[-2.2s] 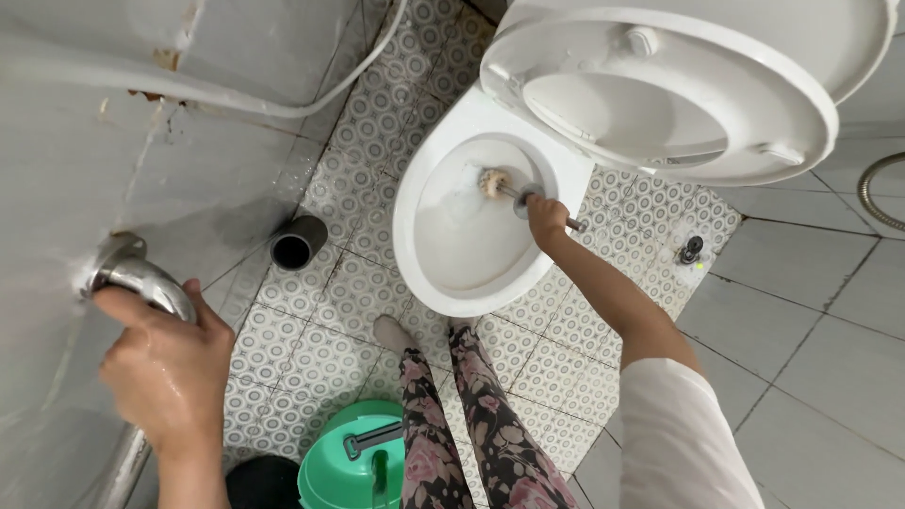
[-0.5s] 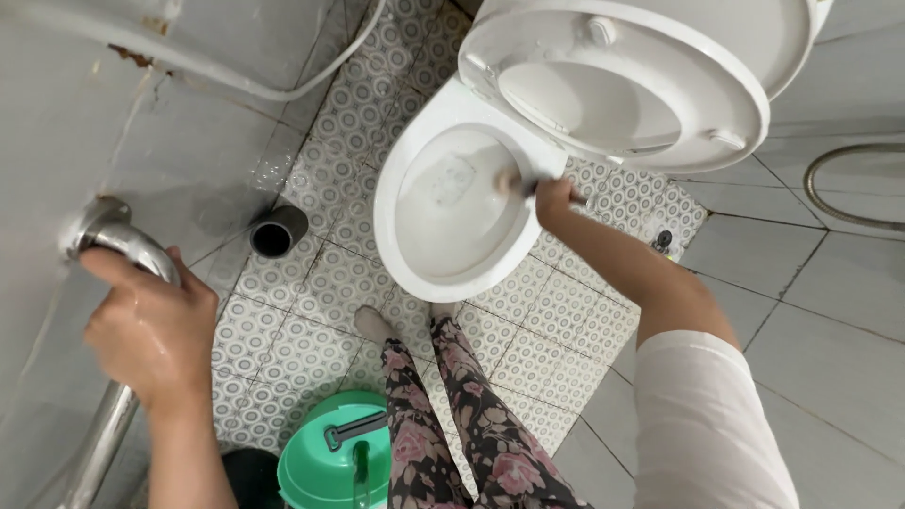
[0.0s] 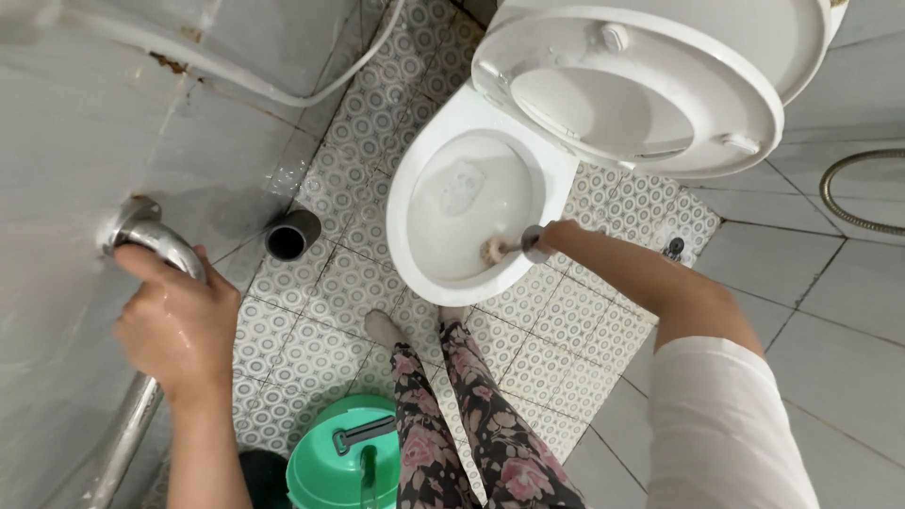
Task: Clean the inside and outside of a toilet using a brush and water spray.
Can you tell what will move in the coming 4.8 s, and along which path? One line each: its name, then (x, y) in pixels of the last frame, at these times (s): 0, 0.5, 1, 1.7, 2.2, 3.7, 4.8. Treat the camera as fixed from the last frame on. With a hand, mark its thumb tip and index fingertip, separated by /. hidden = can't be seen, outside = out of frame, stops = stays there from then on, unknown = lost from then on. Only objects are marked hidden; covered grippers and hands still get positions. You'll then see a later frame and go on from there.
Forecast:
toilet brush with gray handle: (532, 245) (553, 206) (521, 269) (450, 214) (463, 250) (465, 233) (418, 222)
left hand: (193, 260)/(138, 269) (199, 262)/(143, 270) (198, 264)/(136, 268) (175, 276)/(116, 292) (177, 284)/(97, 289) (186, 265)/(118, 278) (172, 269)/(111, 286)
right hand: (547, 229)/(556, 219) (563, 230)/(568, 222) (536, 266)/(544, 265) (450, 217)/(437, 238) (460, 257)/(466, 262) (463, 246)/(473, 239) (423, 214)/(416, 233)

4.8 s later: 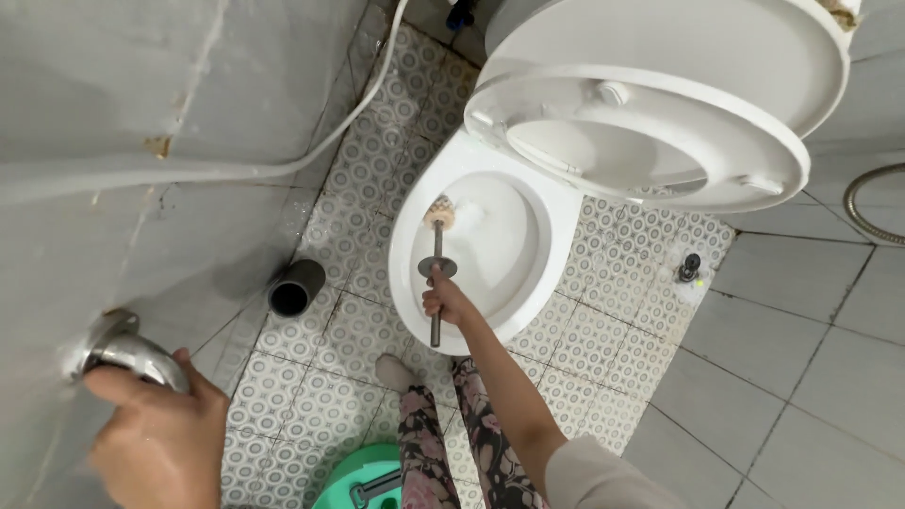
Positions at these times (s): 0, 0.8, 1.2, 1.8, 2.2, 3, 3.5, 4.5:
toilet brush with gray handle: (437, 266) (442, 289) (452, 293) (506, 287) (475, 239) (452, 277) (512, 236) (468, 323)
left hand: (179, 365)/(111, 396) (182, 366)/(121, 399) (191, 356)/(141, 389) (197, 349)/(145, 381) (197, 343)/(134, 353) (193, 346)/(139, 370) (198, 330)/(139, 348) (195, 324)/(145, 342)
right hand: (441, 258)/(435, 278) (442, 280)/(442, 298) (445, 290)/(448, 300) (512, 306)/(517, 300) (466, 248)/(478, 242) (452, 276)/(454, 298) (523, 269)/(523, 256) (501, 324)/(510, 318)

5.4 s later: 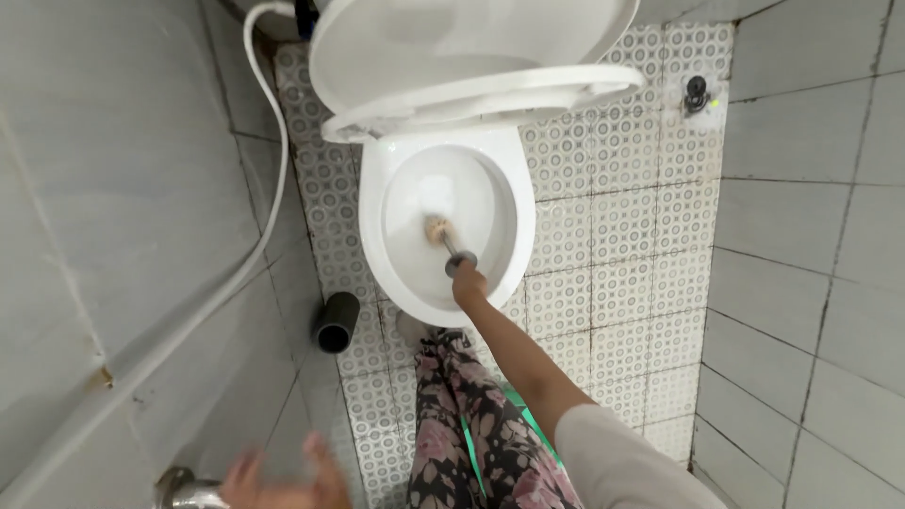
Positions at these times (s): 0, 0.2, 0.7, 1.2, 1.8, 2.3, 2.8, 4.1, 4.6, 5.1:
toilet brush with gray handle: (458, 260) (460, 249) (438, 213) (498, 225) (438, 273) (441, 243) (431, 223) (436, 226) (477, 241) (471, 195)
right hand: (463, 279)/(468, 272) (460, 268)/(471, 254) (444, 209)/(437, 217) (503, 227)/(498, 228) (433, 266)/(436, 281) (437, 244)/(444, 259) (431, 222)/(428, 244) (434, 225)/(436, 245) (501, 265)/(497, 247) (489, 210)/(481, 193)

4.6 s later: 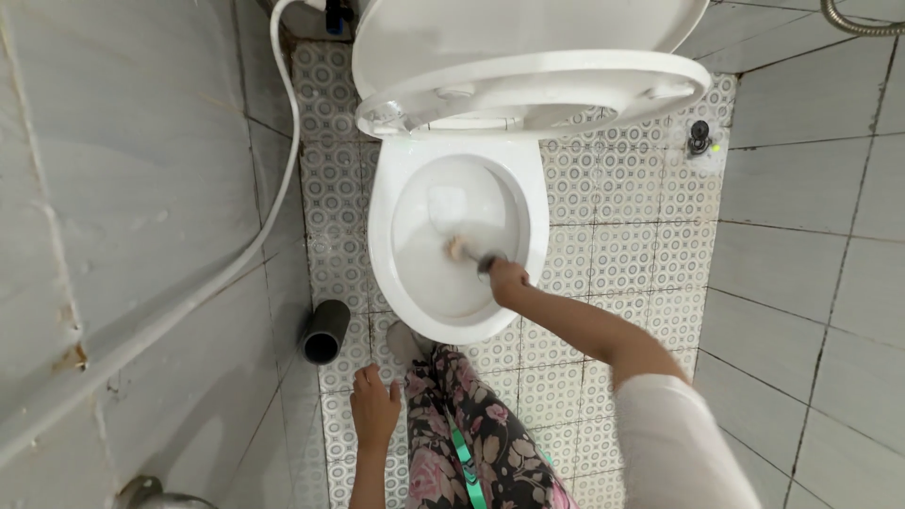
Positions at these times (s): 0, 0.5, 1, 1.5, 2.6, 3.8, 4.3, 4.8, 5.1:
toilet brush with gray handle: (486, 264) (482, 216) (472, 294) (530, 232) (429, 226) (442, 214) (424, 231) (443, 296) (455, 253)
left hand: (395, 381)/(376, 367) (379, 365)/(360, 355) (387, 378)/(367, 368) (379, 383)/(359, 373) (380, 364)/(363, 354) (375, 363)/(357, 353) (376, 364)/(357, 352) (374, 371)/(355, 358) (374, 364)/(356, 352)
right hand: (510, 292)/(507, 272) (499, 232)/(492, 215) (499, 280)/(502, 273) (553, 254)/(548, 227) (427, 221)/(427, 230) (441, 210)/(438, 226) (439, 218)/(433, 234) (438, 293)/(449, 307) (457, 264)/(464, 263)

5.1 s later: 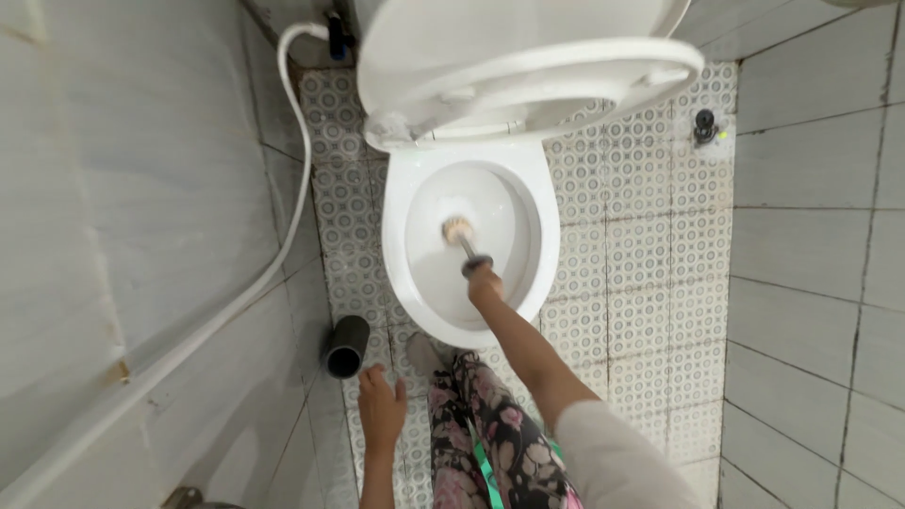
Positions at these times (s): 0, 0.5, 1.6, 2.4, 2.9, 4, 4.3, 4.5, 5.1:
toilet brush with gray handle: (475, 263) (448, 246) (462, 296) (441, 247) (436, 244) (536, 284) (526, 193) (497, 274) (450, 242)
left hand: (402, 381)/(383, 370) (402, 376)/(385, 365) (408, 382)/(389, 372) (408, 382)/(388, 370) (408, 381)/(388, 370) (408, 384)/(389, 373) (409, 384)/(390, 374) (411, 378)/(391, 368) (405, 361)/(387, 354)
right hand: (478, 274)/(485, 273) (444, 239)/(444, 251) (456, 288)/(468, 313) (440, 252)/(445, 269) (431, 242)/(429, 262) (539, 294)/(535, 281) (550, 219)/(539, 202) (505, 280)/(510, 274) (446, 239)/(451, 248)

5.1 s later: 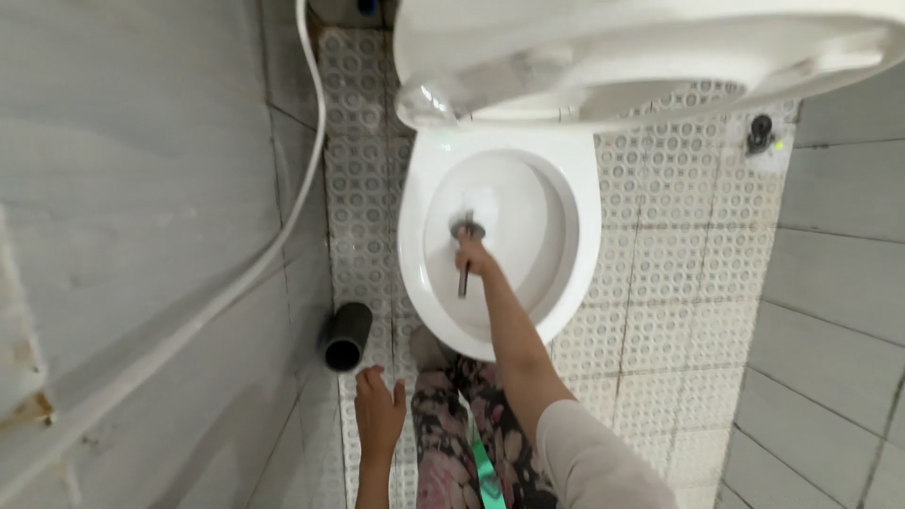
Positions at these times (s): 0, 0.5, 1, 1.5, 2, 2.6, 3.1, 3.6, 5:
toilet brush with gray handle: (467, 235) (467, 258) (493, 251) (466, 221) (503, 227) (510, 289) (501, 289) (484, 279) (475, 237)
left hand: (401, 382)/(380, 371) (404, 394)/(384, 381) (399, 391)/(378, 379) (394, 381)/(374, 368) (412, 347)/(390, 333) (405, 377)/(381, 362) (426, 359)/(403, 344) (422, 358)/(399, 342) (425, 324)/(402, 310)
right hand: (463, 231)/(467, 242) (461, 259)/(466, 283) (494, 268)/(509, 250) (468, 212)/(465, 227) (513, 225)/(511, 235) (518, 279)/(521, 287) (510, 278)/(514, 289) (480, 283)/(484, 298) (477, 230)/(471, 250)

